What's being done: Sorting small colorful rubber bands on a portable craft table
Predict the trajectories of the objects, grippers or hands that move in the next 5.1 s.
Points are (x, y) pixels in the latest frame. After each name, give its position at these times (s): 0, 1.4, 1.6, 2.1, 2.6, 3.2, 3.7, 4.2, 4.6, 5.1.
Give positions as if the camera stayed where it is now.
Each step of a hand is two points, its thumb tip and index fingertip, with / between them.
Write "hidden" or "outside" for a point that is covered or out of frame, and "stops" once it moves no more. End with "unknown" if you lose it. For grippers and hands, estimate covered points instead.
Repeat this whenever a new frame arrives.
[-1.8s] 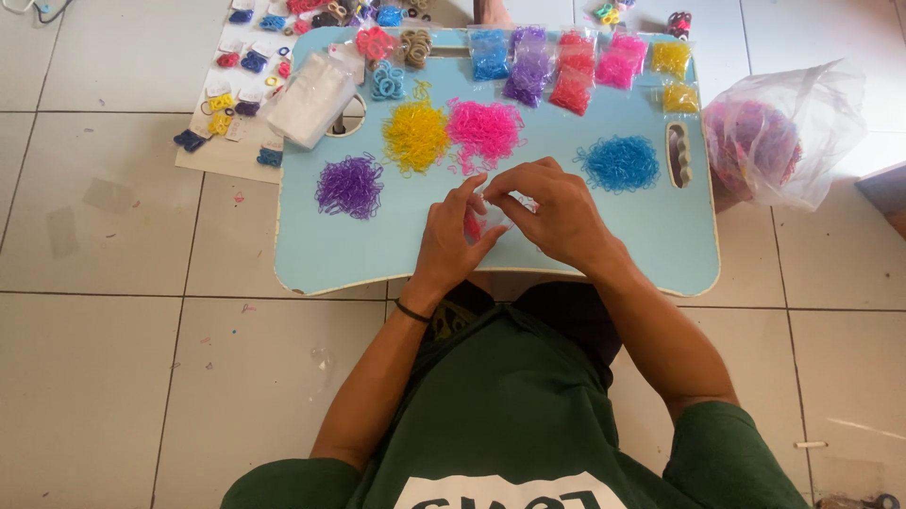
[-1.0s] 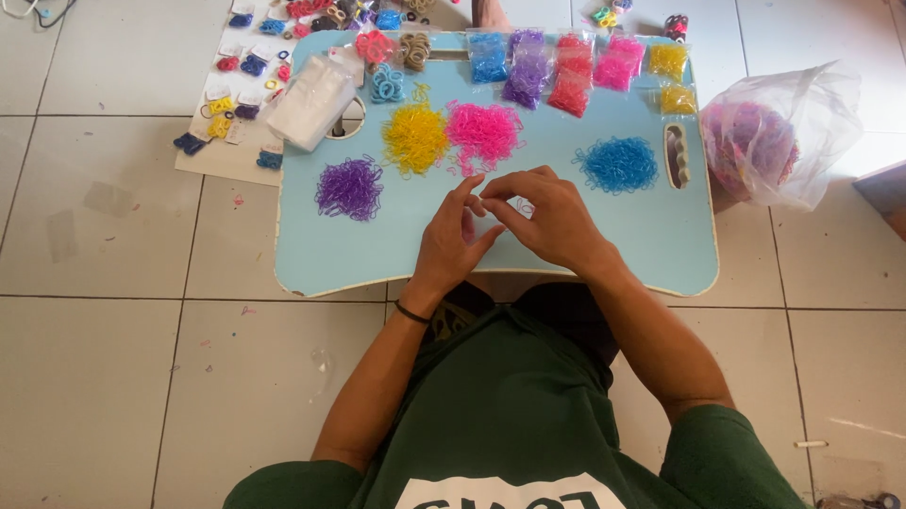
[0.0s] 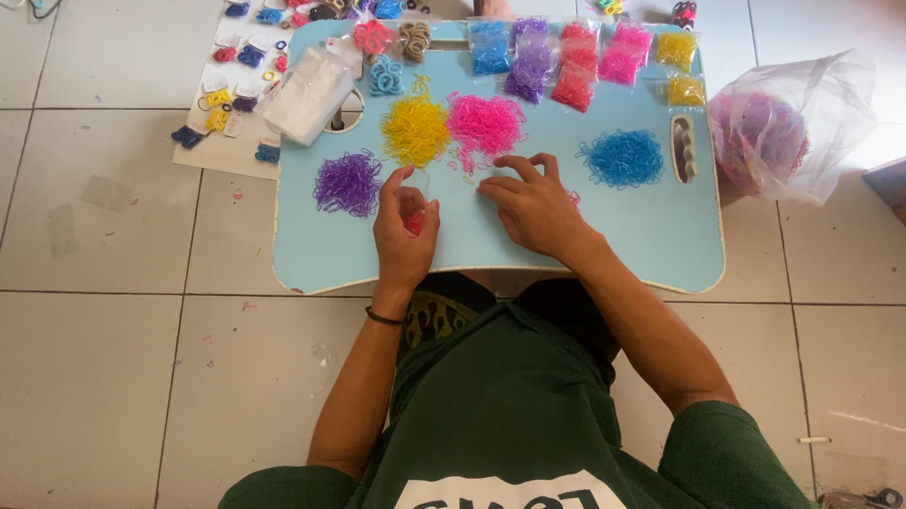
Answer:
small clear bag of red rubber bands: (413, 212) (416, 215) (417, 213) (425, 216) (446, 227) (449, 226) (448, 219) (445, 206) (453, 211) (458, 217)
left hand: (431, 202)/(407, 169) (435, 204)/(414, 171) (435, 204)/(413, 171) (443, 209)/(423, 174) (466, 222)/(450, 179) (469, 224)/(453, 181) (474, 234)/(444, 175) (452, 222)/(444, 197) (456, 225)/(451, 204) (460, 229)/(453, 209)
right hand: (503, 199)/(481, 191) (517, 200)/(518, 201) (570, 190)/(569, 182) (543, 187)/(537, 188) (518, 170)/(515, 165) (459, 204)/(461, 205) (467, 220)/(467, 223) (468, 231)/(449, 206) (464, 235)/(451, 216) (468, 242)/(456, 223)

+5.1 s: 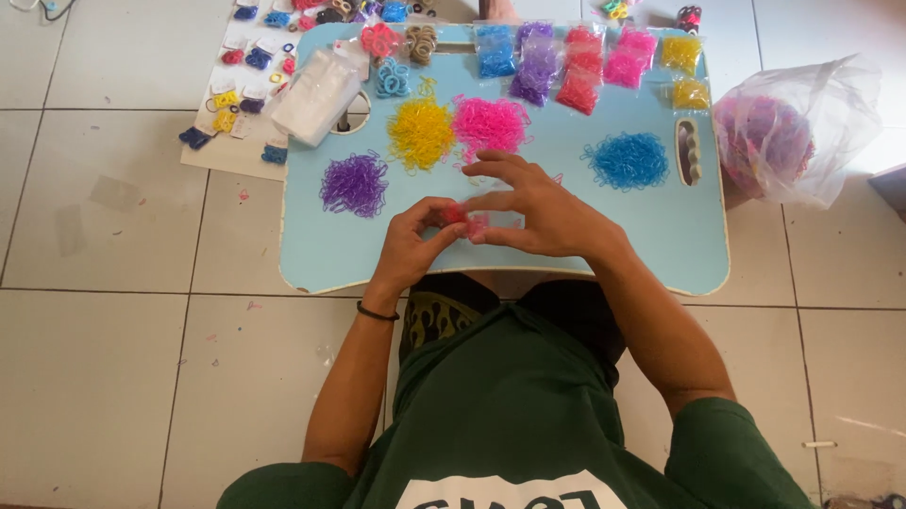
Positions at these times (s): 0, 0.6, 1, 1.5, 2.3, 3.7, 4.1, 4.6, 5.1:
small clear bag of red rubber bands: (463, 216) (454, 200) (453, 198) (467, 209) (467, 210) (447, 196) stops
left hand: (465, 229)/(458, 209) (457, 218)/(444, 206) (458, 217)/(444, 206) (464, 227)/(453, 208) (466, 230)/(457, 210) (450, 213)/(437, 196) stops
right hand: (473, 241)/(461, 222) (540, 196)/(540, 171) (533, 215)/(521, 208) (547, 169)/(542, 160) (498, 177)/(487, 171) (490, 156)/(493, 157) (497, 153)/(493, 143) (508, 146)/(501, 129) (517, 131)/(508, 114)

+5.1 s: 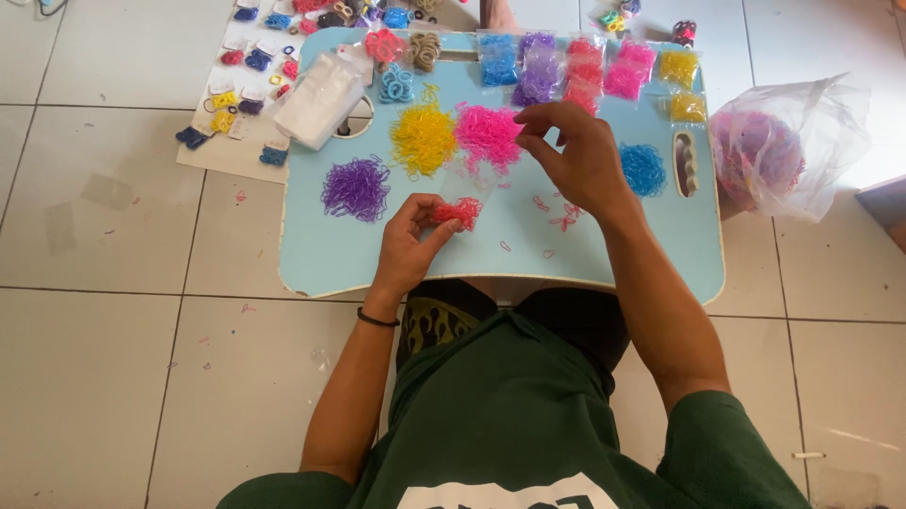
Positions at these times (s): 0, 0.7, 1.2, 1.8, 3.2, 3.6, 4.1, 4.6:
loose red rubber bands: (565, 215) hidden hidden (567, 211) (529, 241) (535, 244) (542, 247) hidden
right hand: (527, 141)/(519, 124) (494, 209)/(495, 206) (480, 227)/(475, 215) (567, 223)/(570, 189) (527, 249)/(515, 226) (553, 259)/(530, 251) (551, 263)/(527, 253) (545, 250)/(543, 247)

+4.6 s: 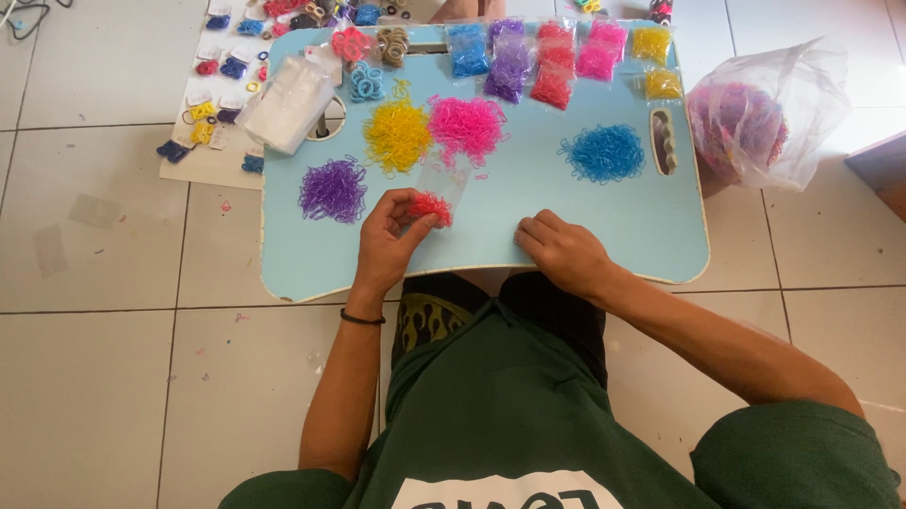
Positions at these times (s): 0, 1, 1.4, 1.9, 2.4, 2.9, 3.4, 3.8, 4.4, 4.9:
small clear bag of red rubber bands: (435, 199) (442, 206) (439, 203) (443, 205) (437, 201) (471, 187) (506, 140) (502, 152) (499, 154) (501, 163)
left hand: (435, 218)/(424, 197) (441, 227)/(431, 206) (436, 224)/(423, 201) (440, 225)/(428, 204) (440, 224)/(427, 202) (468, 191)/(463, 183) (501, 136)/(501, 129) (496, 126)/(498, 118) (484, 128)/(494, 122) (499, 139)/(506, 132)
right hand: (524, 239)/(522, 237) (462, 171)/(445, 168) (514, 262)/(502, 246) (537, 232)/(530, 237) (461, 184)/(457, 145) (474, 185)/(468, 165) (518, 133)/(519, 127) (524, 128)/(523, 126) (544, 121)/(530, 116) (512, 144)/(512, 141)

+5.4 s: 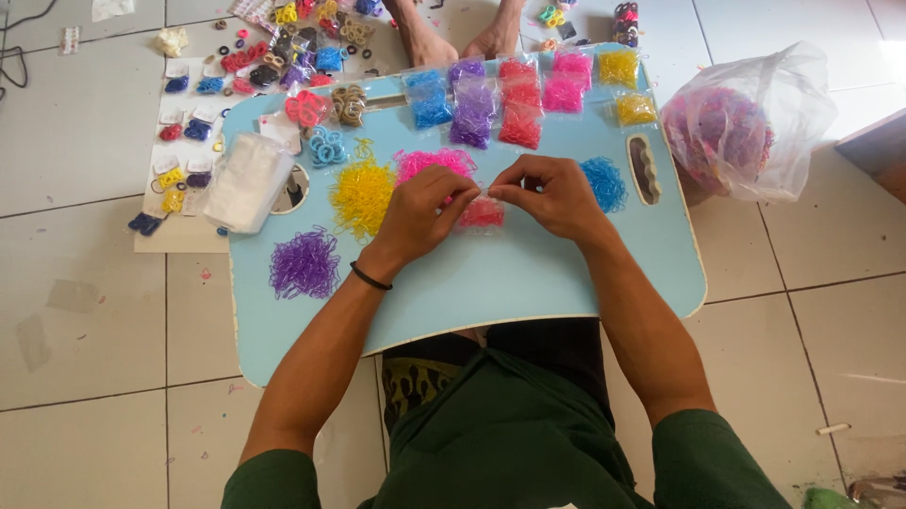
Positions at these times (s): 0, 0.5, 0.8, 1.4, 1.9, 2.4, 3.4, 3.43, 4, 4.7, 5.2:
small clear bag of red rubber bands: (481, 209) (469, 183) (473, 193) (469, 188) (507, 138) (521, 130) stops
left hand: (473, 192)/(478, 187) (462, 176)/(461, 171) (472, 188)/(469, 155) (456, 173)/(455, 165) (449, 170)/(443, 152) (428, 165)/(427, 150) (212, 203)/(235, 213) (201, 211)/(228, 218) (141, 231)/(113, 178) (507, 333)/(534, 250) (575, 467)/(648, 486)
right hand: (495, 191)/(492, 187) (490, 186)/(485, 160) (495, 195)/(489, 194) (494, 176)/(493, 165) (514, 123)/(520, 104) (538, 67)/(541, 41) (670, 117)/(659, 130) (666, 119)/(655, 133) (704, 117)/(709, 86) (524, 310)/(511, 218) outside/(339, 395)

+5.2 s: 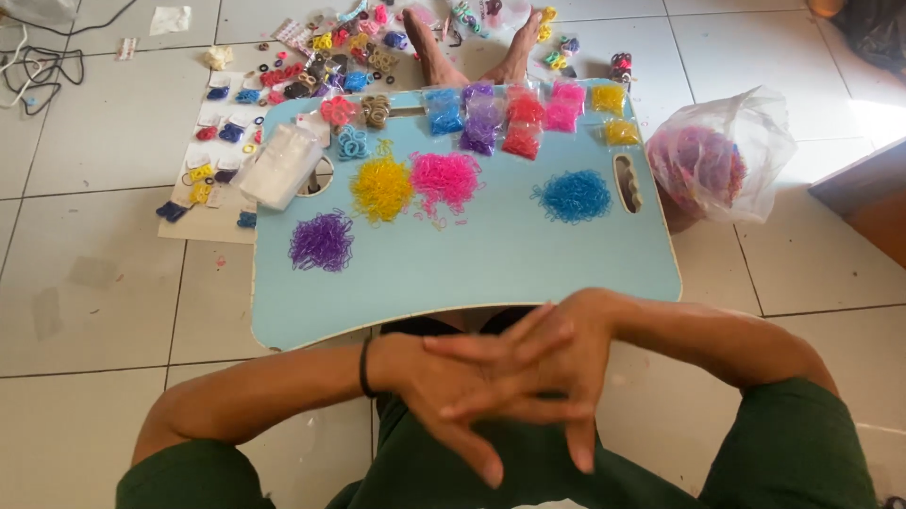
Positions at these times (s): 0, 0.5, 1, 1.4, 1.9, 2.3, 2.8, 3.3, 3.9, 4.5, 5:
empty small clear plastic bag: hidden hidden hidden hidden hidden hidden (327, 173) (484, 237) (475, 254) (468, 246) (470, 255)
left hand: (555, 434)/(619, 443) (548, 325)/(548, 189) (516, 198)/(499, 166) (448, 217)/(464, 171) (256, 159)/(264, 165) (276, 170)/(276, 162) (296, 155)/(325, 163) (455, 249)/(469, 252) (454, 250)/(450, 266) (441, 246)/(446, 245) (463, 263)/(459, 258)
right hand: (411, 388)/(376, 255) (457, 217)/(439, 207) (440, 161)/(420, 172) (469, 158)/(452, 119) (669, 117)/(659, 109) (645, 121)/(638, 116) (631, 123)/(625, 120) (493, 246)/(489, 252) (492, 251)/(490, 259) (496, 248)/(492, 258) (485, 260)/(480, 257)

